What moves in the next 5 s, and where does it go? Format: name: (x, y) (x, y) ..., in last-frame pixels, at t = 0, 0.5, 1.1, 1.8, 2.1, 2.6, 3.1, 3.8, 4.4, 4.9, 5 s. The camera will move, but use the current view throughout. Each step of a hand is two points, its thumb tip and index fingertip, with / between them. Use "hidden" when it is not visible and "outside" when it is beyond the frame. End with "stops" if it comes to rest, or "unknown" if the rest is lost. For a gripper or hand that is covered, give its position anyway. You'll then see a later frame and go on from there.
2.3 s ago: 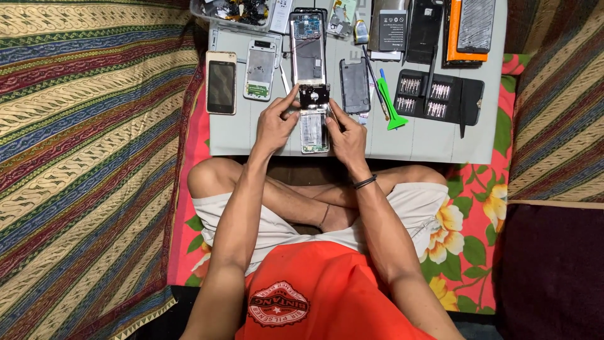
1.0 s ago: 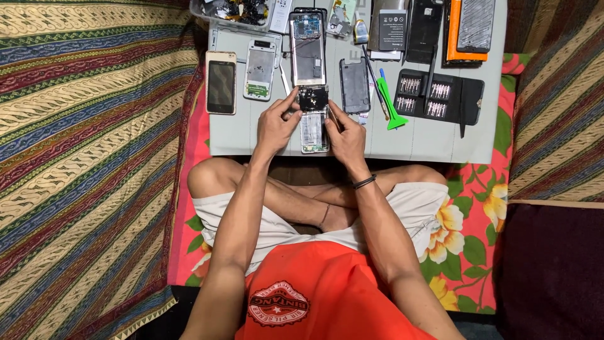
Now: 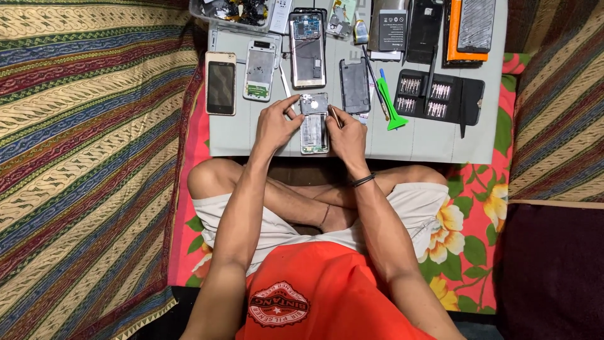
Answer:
opened smartphone with empty battery bay: (314, 125) (314, 125) (314, 125) (314, 125) (314, 124) (314, 126) (315, 128) (317, 127) (332, 134) (338, 143) (338, 145)
black motherboard cover plate: (314, 104) (314, 103) (314, 103) (312, 104) (313, 103) (314, 105) (314, 106) (317, 105) (332, 106) (338, 115) (339, 117)
small precision screwdriver: (337, 118) (333, 117) (329, 119) (332, 118) (328, 119) (326, 115) (329, 112) (339, 111) (359, 109) (369, 118) (370, 119)
left hand: (302, 121)/(300, 99) (304, 115)/(301, 97) (303, 113)/(301, 97) (308, 118)/(298, 96) (310, 116)/(300, 96) (307, 110)/(307, 96) (306, 109)/(302, 96) (310, 113)/(302, 102) (328, 119)/(315, 89) (328, 127)/(316, 92) (329, 128)/(316, 94)
right hand: (329, 121)/(330, 109) (328, 121)/(328, 104) (326, 121)/(324, 104) (325, 121)/(328, 105) (323, 121)/(323, 100) (325, 118)/(321, 99) (327, 117)/(324, 96) (329, 115)/(331, 101) (345, 114)/(346, 113) (356, 122)/(356, 124) (356, 125)/(356, 126)

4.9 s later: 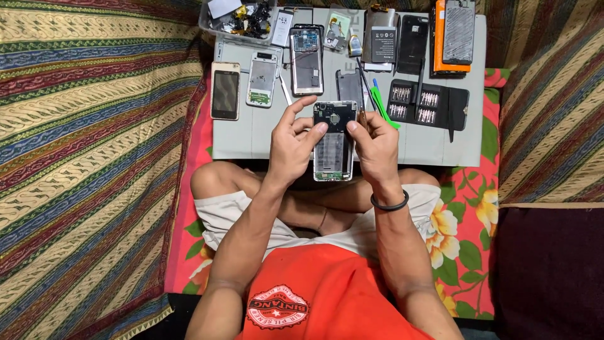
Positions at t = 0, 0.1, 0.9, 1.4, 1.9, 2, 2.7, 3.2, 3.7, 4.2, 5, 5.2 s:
opened smartphone with empty battery bay: (334, 142) (334, 143) (335, 152) (337, 158) (335, 160) (336, 160) (339, 160) (345, 154) (344, 159) stops
black motherboard cover plate: (334, 117) (334, 119) (336, 126) (338, 135) (337, 139) (338, 140) (342, 144) (347, 152) (345, 159) (346, 160) (353, 148) (352, 146)
small precision screwdriver: (362, 120) (363, 121) (366, 124) (371, 129) (372, 125) (375, 128) (383, 134) (390, 148) (386, 156) (388, 158) (385, 133) (381, 132)
left hand: (325, 127)/(314, 97) (326, 128)/(313, 98) (327, 131)/(320, 106) (330, 130)/(330, 120) (332, 131)/(333, 134) (333, 133)/(334, 131) (342, 148)/(337, 135) (344, 155)/(341, 140) (345, 161)/(343, 147) stops
right hand: (350, 124)/(350, 126) (351, 126)/(350, 128) (361, 131)/(356, 128) (357, 132)/(358, 131) (358, 125)/(355, 126) (360, 126)/(358, 126) (368, 134)/(361, 129) (369, 145)/(366, 134) (353, 158)/(359, 146) (357, 157)/(361, 149) (376, 134)/(364, 133) (372, 133)/(361, 131)

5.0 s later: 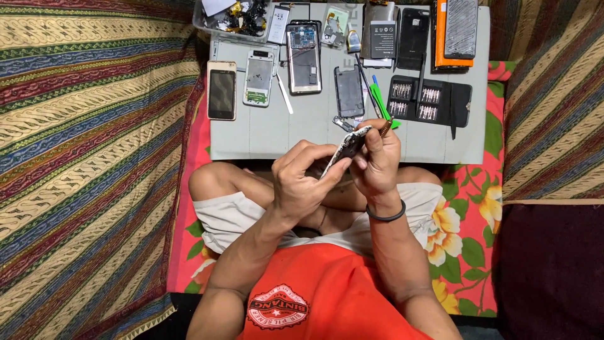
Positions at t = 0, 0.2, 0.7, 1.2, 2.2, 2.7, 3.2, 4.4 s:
opened smartphone with empty battery bay: (340, 159) (339, 160) (337, 166) (339, 167) (346, 154) (347, 155) (336, 150) (313, 136)
black motherboard cover plate: (351, 146) (351, 145) (349, 144) (350, 144) (355, 143) (358, 143) (340, 127) (314, 117)
small precision screwdriver: (384, 130) (381, 129) (375, 126) (374, 126) (381, 127) (388, 128) (377, 122) (331, 123)
left hand: (347, 161)/(339, 151) (346, 160)/(337, 148) (348, 161)/(338, 146) (347, 158)/(338, 145) (347, 159)/(348, 154) (346, 162)/(352, 156) (324, 132)/(319, 120) (304, 130)/(301, 118)
right hand: (375, 131)/(363, 130) (372, 130)/(360, 128) (367, 128)/(354, 126) (367, 129)/(352, 128) (373, 131)/(359, 129) (380, 131)/(367, 129) (362, 117)/(358, 119) (321, 124)/(331, 113)

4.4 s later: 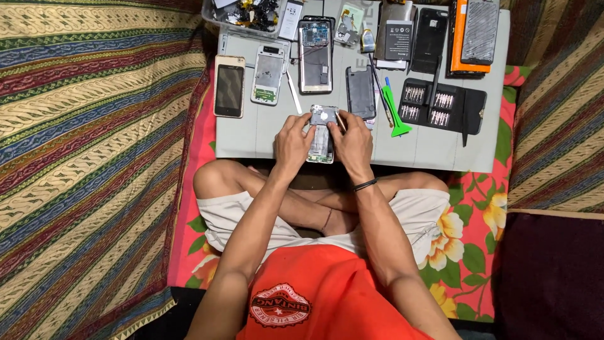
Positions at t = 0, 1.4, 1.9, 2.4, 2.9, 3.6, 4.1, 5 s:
phone frame with blue circuit board: (315, 57) (322, 52) (321, 49) (320, 47) (320, 43) (318, 49) stops
left hand: (313, 128)/(310, 115) (315, 92)/(319, 85) (313, 82)/(318, 81) (311, 76)/(313, 77) (310, 67)/(310, 68) (311, 83)/(312, 85) (313, 83)/(315, 85) (279, 105)/(274, 91)

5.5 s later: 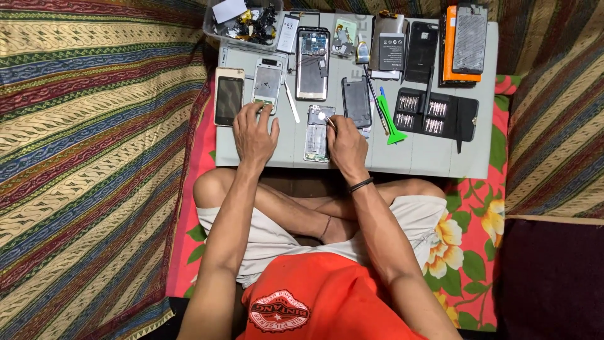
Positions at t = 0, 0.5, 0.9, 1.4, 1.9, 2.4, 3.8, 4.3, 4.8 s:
left hand: (275, 117)/(271, 106) (276, 118)/(271, 109) (275, 118)/(271, 109) (274, 119)/(272, 111) (256, 98)/(257, 96) (253, 90)/(253, 91) (317, 119)/(317, 105) (320, 120)/(319, 110) (320, 121)/(318, 111)

